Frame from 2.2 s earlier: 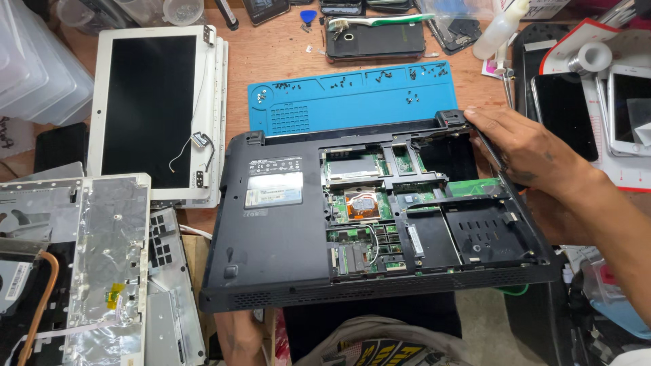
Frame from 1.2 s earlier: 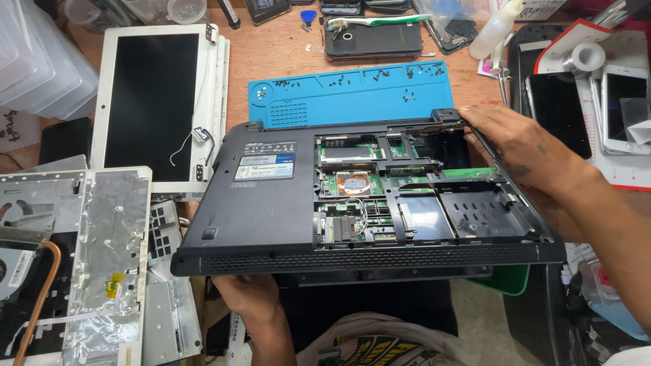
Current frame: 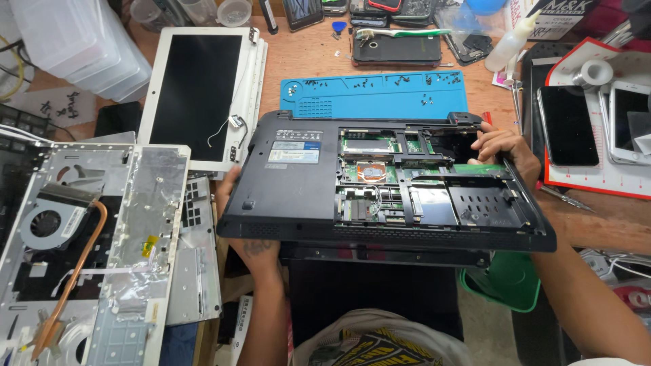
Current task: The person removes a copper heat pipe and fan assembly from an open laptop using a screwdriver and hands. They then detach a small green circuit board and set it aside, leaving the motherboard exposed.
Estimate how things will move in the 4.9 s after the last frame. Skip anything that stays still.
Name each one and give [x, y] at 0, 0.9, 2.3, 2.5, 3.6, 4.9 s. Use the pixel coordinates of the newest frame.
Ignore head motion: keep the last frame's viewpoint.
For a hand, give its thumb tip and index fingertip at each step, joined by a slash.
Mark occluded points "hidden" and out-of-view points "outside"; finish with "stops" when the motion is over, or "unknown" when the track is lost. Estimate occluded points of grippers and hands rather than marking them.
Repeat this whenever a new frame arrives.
black ASUS laptop with exposed motherboard: [381, 181] [379, 183] [377, 174] [379, 177] [382, 150] [376, 138]
left hand: [272, 185]/[240, 167] [274, 140]/[253, 116] [273, 120]/[259, 112] [273, 123]/[258, 112] [268, 120]/[258, 113] [256, 108]/[251, 105]
right hand: [466, 157]/[485, 152] [468, 156]/[478, 155] [473, 148]/[484, 144] [473, 149]/[476, 124] [489, 121]/[466, 105] [478, 124]/[477, 114]

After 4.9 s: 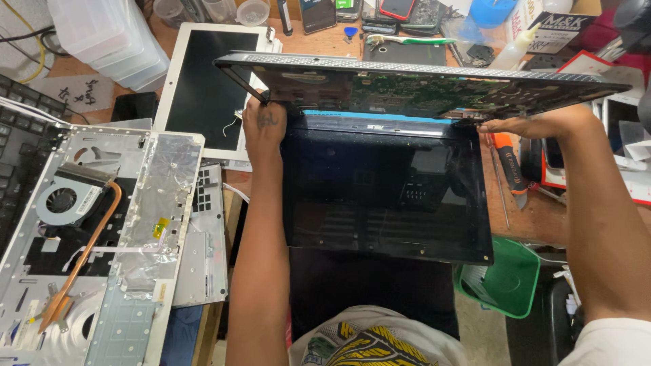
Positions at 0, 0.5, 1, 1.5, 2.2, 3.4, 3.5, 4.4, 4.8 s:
black ASUS laptop with exposed motherboard: [387, 137] [385, 140] [384, 143] [386, 139] [389, 128] [384, 130] [384, 130] [404, 198] [392, 189]
left hand: [276, 103]/[271, 101] [274, 104]/[271, 101] [238, 109]/[265, 98] [255, 97]/[270, 88] [249, 78]/[294, 95] [350, 252]/[353, 268] [352, 259]/[351, 282] [335, 312]/[345, 313] [310, 296]/[323, 277]
right hand: [484, 129]/[483, 121] [566, 131]/[537, 95] [523, 126]/[523, 92] [563, 112]/[515, 95] [556, 85]/[502, 88] [558, 94]/[505, 102] [564, 96]/[510, 105] [536, 173]/[501, 194] [513, 164]/[487, 173]

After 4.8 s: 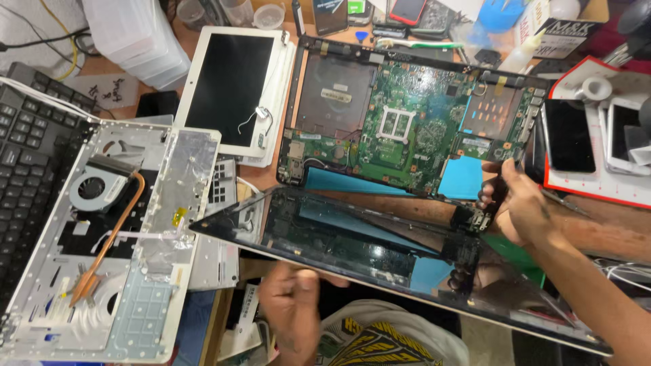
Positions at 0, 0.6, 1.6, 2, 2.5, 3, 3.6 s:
black ASUS laptop with exposed motherboard: [392, 183] [389, 166] [393, 144] [377, 113] [375, 142] [377, 157] [379, 160]
left hand: [303, 273]/[318, 259] [252, 168]/[260, 168] [217, 127]/[258, 138] [246, 115]/[267, 145] [233, 120]/[257, 142] [229, 191]/[248, 199] [177, 119]/[244, 141]
right hand: [513, 161]/[487, 170] [486, 162]/[474, 168] [480, 167]/[488, 159] [458, 137]/[449, 113] [412, 157]/[411, 130] stops

